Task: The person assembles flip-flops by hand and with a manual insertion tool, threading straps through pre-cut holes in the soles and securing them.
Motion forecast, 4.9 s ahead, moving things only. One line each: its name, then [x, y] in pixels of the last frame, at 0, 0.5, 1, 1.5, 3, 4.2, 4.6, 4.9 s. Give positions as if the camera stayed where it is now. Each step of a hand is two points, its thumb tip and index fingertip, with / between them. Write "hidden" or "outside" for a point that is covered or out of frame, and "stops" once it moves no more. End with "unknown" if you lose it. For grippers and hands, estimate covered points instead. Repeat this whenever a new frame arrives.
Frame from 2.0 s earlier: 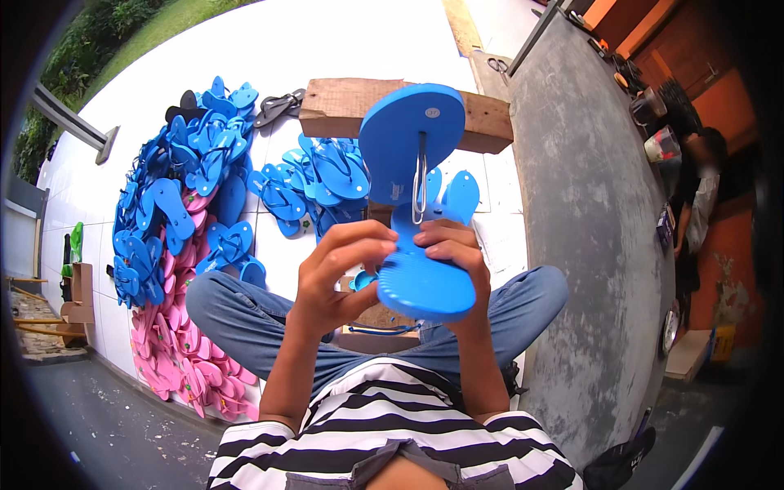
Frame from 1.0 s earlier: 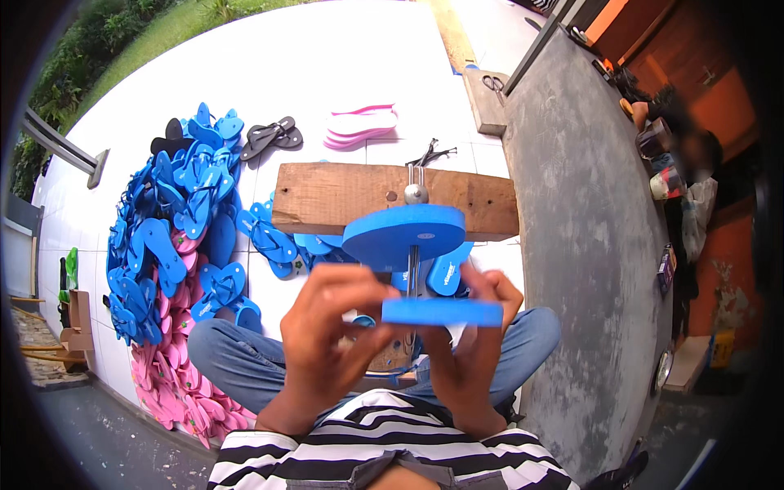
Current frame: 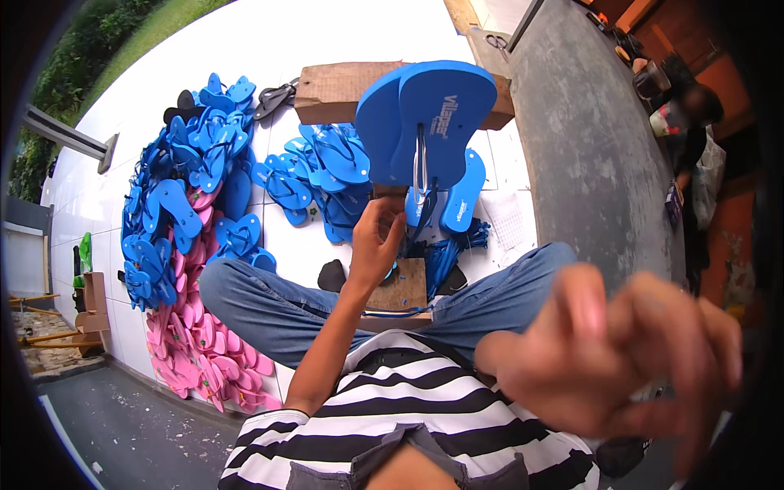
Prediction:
blue flip-flop sole: [441, 126] [441, 126] [441, 126] [441, 126] [429, 132] [429, 116] [425, 123] [434, 160]
blue flip-flop strap: [419, 218] [419, 236] [407, 216] [425, 228] [454, 253] [404, 249] [409, 251] [435, 245]
left hand: [405, 216]/[401, 205] [416, 254]/[415, 244] [335, 238]/[332, 231] [411, 240]/[415, 234] [419, 123]/[401, 93] [409, 120]/[392, 87] [412, 133]/[395, 98] [416, 159]/[404, 127]
right hand: [696, 409]/[724, 370] [418, 244]/[423, 235] [452, 253]/[453, 247] [442, 240]/[436, 224] [422, 184]/[435, 183] [423, 172]/[423, 164] [423, 176]/[426, 169] [449, 200]/[480, 174]

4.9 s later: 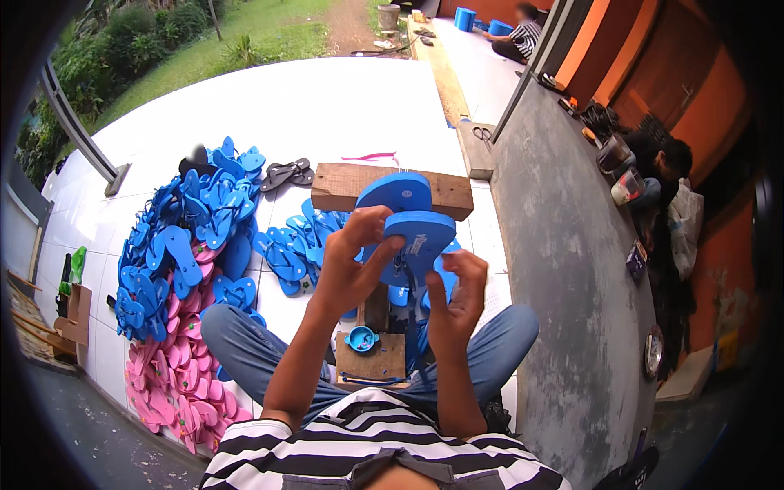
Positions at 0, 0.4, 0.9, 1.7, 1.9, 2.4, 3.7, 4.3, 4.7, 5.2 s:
blue flip-flop sole: [416, 243] [421, 236] [407, 359] [370, 335] [370, 309] [382, 299] [391, 220] stops
blue flip-flop strap: [412, 306] [391, 318] [358, 438] [370, 390] [368, 372] hidden [363, 250] [371, 256] [386, 277] [393, 289]
left hand: [401, 240]/[394, 215] [410, 229]/[419, 226] [402, 355]/[404, 341] [359, 304]/[352, 303] [363, 301]/[358, 290] [402, 319]/[370, 282] [361, 337]/[376, 324] [416, 314]/[423, 304] [376, 286]/[376, 265] [376, 197]/[369, 168]
right hand: [425, 272]/[450, 253] [398, 245]/[410, 198] [389, 365]/[401, 334] [371, 364]/[376, 362] [389, 337]/[394, 327] [401, 297]/[417, 286] [355, 338]/[347, 330] [429, 293]/[427, 287] [438, 253]/[417, 270] [414, 268]/[399, 275]

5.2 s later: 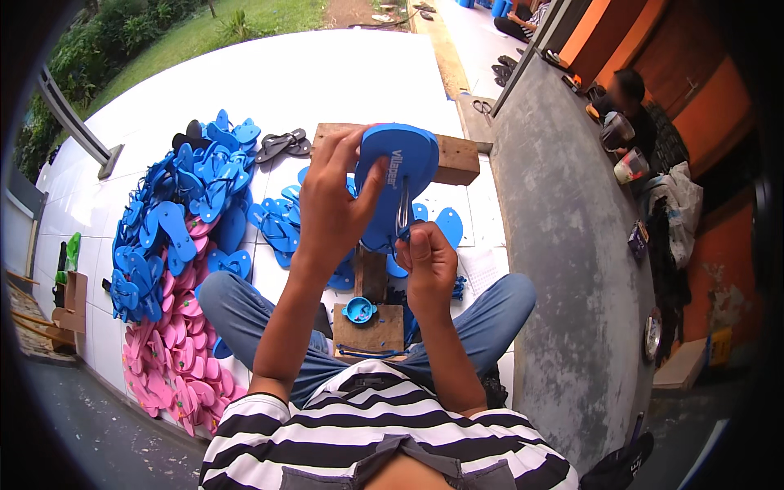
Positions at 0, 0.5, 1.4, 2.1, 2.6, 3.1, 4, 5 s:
blue flip-flop sole: [394, 181] [391, 189] [393, 204] [426, 375] [429, 307] [403, 293] [416, 284] [434, 314]
blue flip-flop strap: [394, 257] [399, 238] hidden hidden hidden [388, 343] [437, 298] hidden
blue flip-flop strap: [369, 353] [369, 353] [369, 353] [369, 353] [369, 353] [369, 353] [369, 353] [398, 351]
left hand: [378, 160]/[371, 130] [394, 182]/[383, 158] [385, 178]/[386, 172] [401, 382]/[391, 370] [409, 352]/[404, 327] [399, 274]/[397, 272] [376, 298]/[378, 299] [384, 361]/[382, 352]
right hand: [418, 235]/[400, 243] [412, 223]/[400, 236] [426, 192]/[422, 158] [400, 355]/[403, 329] [401, 332]/[405, 308] [408, 300]/[387, 306] [453, 288]/[451, 282] [448, 285]/[453, 279]

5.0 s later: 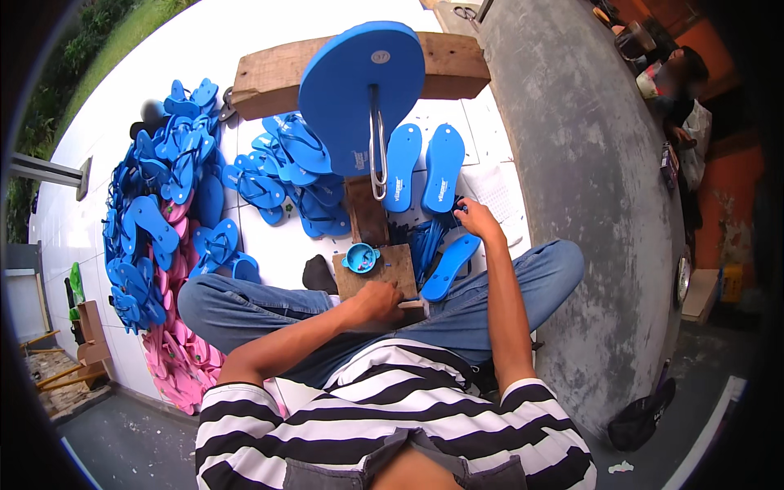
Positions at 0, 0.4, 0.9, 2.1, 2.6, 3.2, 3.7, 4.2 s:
blue flip-flop sole: [360, 96] [360, 96] [360, 96] [380, 130] [422, 359] [384, 238] [396, 233] [409, 225]
blue flip-flop strap: [410, 300] [390, 251] [394, 190] hidden hidden [355, 389] [353, 344] hidden
left hand: [397, 309]/[393, 298] [383, 237]/[390, 241] [376, 216]/[386, 208] [382, 132]/[371, 105] [390, 332]/[385, 324] [390, 256]/[380, 213] [345, 270]/[319, 233] [385, 250]/[363, 229]
right hand: [456, 212]/[460, 205] [424, 204]/[410, 209] [415, 198]/[416, 178] [417, 148]/[408, 100] [419, 311]/[420, 265] [394, 263]/[378, 271] [446, 222]/[407, 211] [390, 240]/[421, 204]

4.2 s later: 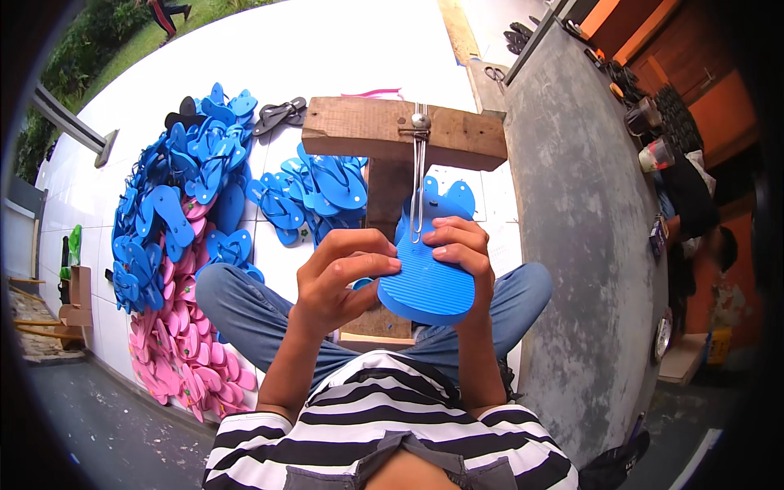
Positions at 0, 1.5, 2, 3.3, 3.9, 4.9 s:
blue flip-flop sole: [424, 267] [430, 159] [430, 159] [429, 200] [437, 189] [384, 261]
blue flip-flop strap: hidden [410, 236] [413, 248] [409, 287] [384, 316] [384, 367]
left hand: [405, 283]/[394, 263] [351, 266]/[349, 259] [409, 266]/[405, 265] [413, 202]/[405, 179] [438, 186]/[438, 193] [373, 238]/[372, 229]
right hand: [407, 276]/[438, 251] [471, 277]/[472, 269] [418, 264]/[403, 244] [420, 236]/[414, 241] [427, 200]/[431, 171] [383, 311]/[388, 308]

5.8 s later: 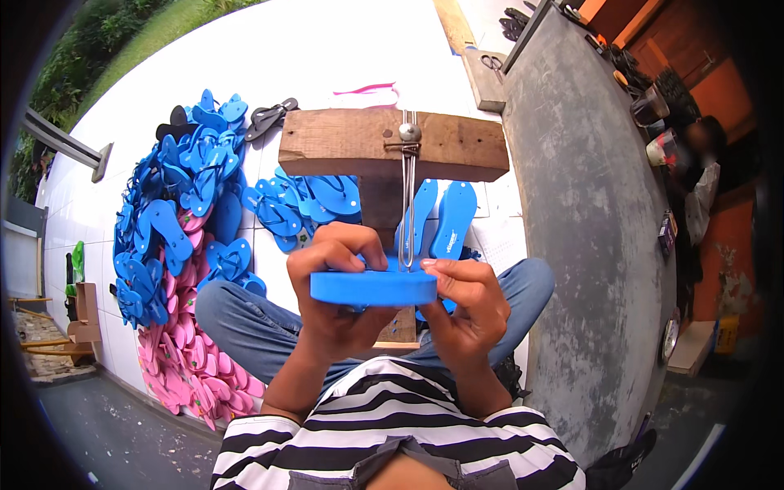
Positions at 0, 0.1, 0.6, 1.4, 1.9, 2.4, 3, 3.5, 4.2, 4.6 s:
blue flip-flop sole: [372, 288] [379, 280] [377, 290] [386, 169] [386, 169] [386, 169] [390, 176] [389, 197] [375, 335] [371, 354]
blue flip-flop strap: [363, 367] [359, 365] [353, 279] [351, 211] [413, 255] [393, 260] [404, 240] [410, 275] hidden hidden
left hand: [414, 302]/[351, 263] [419, 296]/[356, 266] [398, 313]/[353, 292] [355, 302]/[363, 295] [432, 285]/[433, 279] [375, 262]/[358, 246] [391, 156]/[373, 132] [391, 204]/[378, 182] [392, 373]/[382, 372] [382, 397]/[378, 395]
right hand: [411, 289]/[430, 275] [408, 290]/[428, 275] [403, 288]/[422, 279] [342, 327]/[335, 309] [443, 260]/[456, 248] [427, 251]/[417, 233] [424, 227]/[404, 231] [442, 211]/[416, 172] [390, 333]/[402, 305] [374, 357]/[398, 329]

